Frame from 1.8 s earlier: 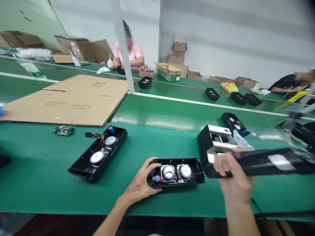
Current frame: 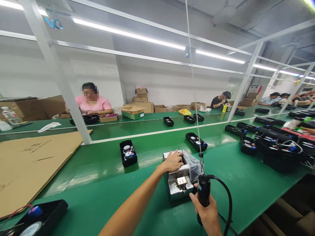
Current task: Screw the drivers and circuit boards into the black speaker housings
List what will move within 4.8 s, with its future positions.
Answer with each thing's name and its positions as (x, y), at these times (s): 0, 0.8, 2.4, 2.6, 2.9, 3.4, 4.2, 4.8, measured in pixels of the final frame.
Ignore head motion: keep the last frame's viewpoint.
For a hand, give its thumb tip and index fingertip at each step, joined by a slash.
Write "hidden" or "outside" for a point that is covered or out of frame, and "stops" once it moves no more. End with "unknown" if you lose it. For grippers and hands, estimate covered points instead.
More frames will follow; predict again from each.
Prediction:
black speaker housing with two drivers: (35, 222) (35, 222) outside outside outside outside outside outside
black electric screwdriver: (203, 195) (200, 187) (181, 177) stops
left hand: (183, 165)/(184, 168) (153, 212)/(150, 210) outside outside outside outside outside outside
right hand: (192, 193)/(195, 188) (189, 182)/(193, 177) outside (110, 232)/(108, 221) (136, 224)/(118, 230) outside outside/(141, 225) outside

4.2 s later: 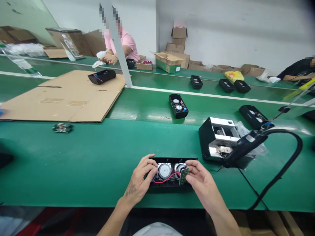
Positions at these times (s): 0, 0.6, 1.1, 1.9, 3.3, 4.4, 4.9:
black speaker housing with two drivers: (172, 173) (172, 172) (175, 173) (177, 168) (169, 166) (176, 172) (180, 166)
black electric screwdriver: (245, 147) (245, 147) (245, 147) (245, 147) (245, 147) (245, 153) (272, 144)
left hand: (154, 169)/(157, 175) (158, 177)/(161, 178) (160, 191)/(166, 184) (164, 180)/(166, 174) (167, 173)/(160, 165) (166, 187)/(163, 184) (171, 179)/(170, 177)
right hand: (186, 174)/(184, 166) (176, 179)/(169, 183) (177, 192)/(169, 191) (176, 180)/(167, 178) (167, 170)/(169, 166) (231, 150)/(238, 149) (248, 137)/(258, 135)

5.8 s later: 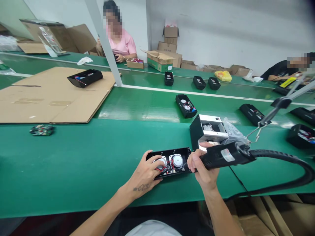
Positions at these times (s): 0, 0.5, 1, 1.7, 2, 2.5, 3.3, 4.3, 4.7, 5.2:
black electric screwdriver: (221, 156) (230, 157) (246, 148) (271, 140) (254, 128) (265, 127) (267, 128) (235, 152) (198, 159) (187, 157)
right hand: (195, 155)/(200, 146) (200, 155)/(207, 147) (219, 141)/(231, 136) (248, 131)/(260, 130) (243, 117)/(250, 121) (249, 116)/(259, 120) (239, 116)/(255, 110) (213, 153)/(215, 145) (168, 161)/(174, 155) (161, 160)/(167, 157)

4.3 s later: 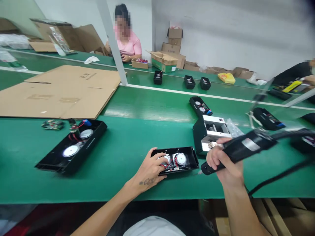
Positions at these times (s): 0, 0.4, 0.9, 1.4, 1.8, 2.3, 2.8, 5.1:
black speaker housing with two drivers: (174, 161) (168, 161) (166, 161) (173, 156) (183, 160) (179, 158) (177, 158) (168, 94)
black electric screwdriver: (239, 149) (205, 154) (194, 153) (233, 146) (264, 140) (258, 155) (231, 155) (228, 142)
left hand: (167, 176)/(164, 172) (168, 177)/(165, 172) (168, 175)/(168, 171) (168, 169)/(173, 164) (174, 175)/(172, 165) (178, 172)/(175, 170) (179, 172)/(176, 170) (162, 100)/(160, 99)
right hand: (218, 150)/(219, 142) (176, 155)/(182, 150) (168, 155)/(174, 152) unknown

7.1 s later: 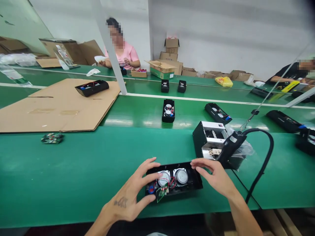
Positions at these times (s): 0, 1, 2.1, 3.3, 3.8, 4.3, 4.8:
black speaker housing with two drivers: (173, 180) (172, 179) (174, 179) (177, 168) (178, 168) (174, 176) (176, 172)
black electric screwdriver: (230, 147) (230, 147) (230, 147) (230, 147) (230, 147) (230, 149) (267, 147)
left hand: (153, 191)/(162, 175) (164, 202)/(161, 184) (165, 196)/(168, 185) (168, 184)/(161, 182) (168, 184)/(162, 181) (167, 192)/(166, 189) (169, 189)/(167, 185)
right hand: (196, 166)/(191, 164) (179, 182)/(172, 188) (177, 193)/(170, 195) (168, 180)/(165, 174) (167, 180)/(166, 177) (219, 151)/(224, 151) (239, 140)/(249, 141)

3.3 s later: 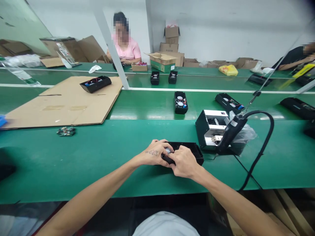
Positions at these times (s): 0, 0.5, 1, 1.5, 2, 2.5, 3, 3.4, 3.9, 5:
black speaker housing with two drivers: (180, 154) (181, 154) (178, 162) (179, 158) stops
black electric screwdriver: (230, 133) (230, 133) (231, 134) (266, 128) (254, 139) (263, 124) (258, 126) (257, 125) (232, 121) (235, 148)
left hand: (172, 167)/(166, 166) (172, 167)/(167, 165) (172, 175)/(170, 173) (174, 172)/(171, 169) stops
right hand: (172, 164)/(169, 160) (171, 164)/(170, 162) (220, 137)/(225, 137) (239, 123)/(250, 124) (224, 139)/(234, 131) (236, 122)/(246, 119) (232, 122)/(240, 121) (231, 123)/(239, 122) (217, 125)/(223, 123) (207, 147)/(213, 141)

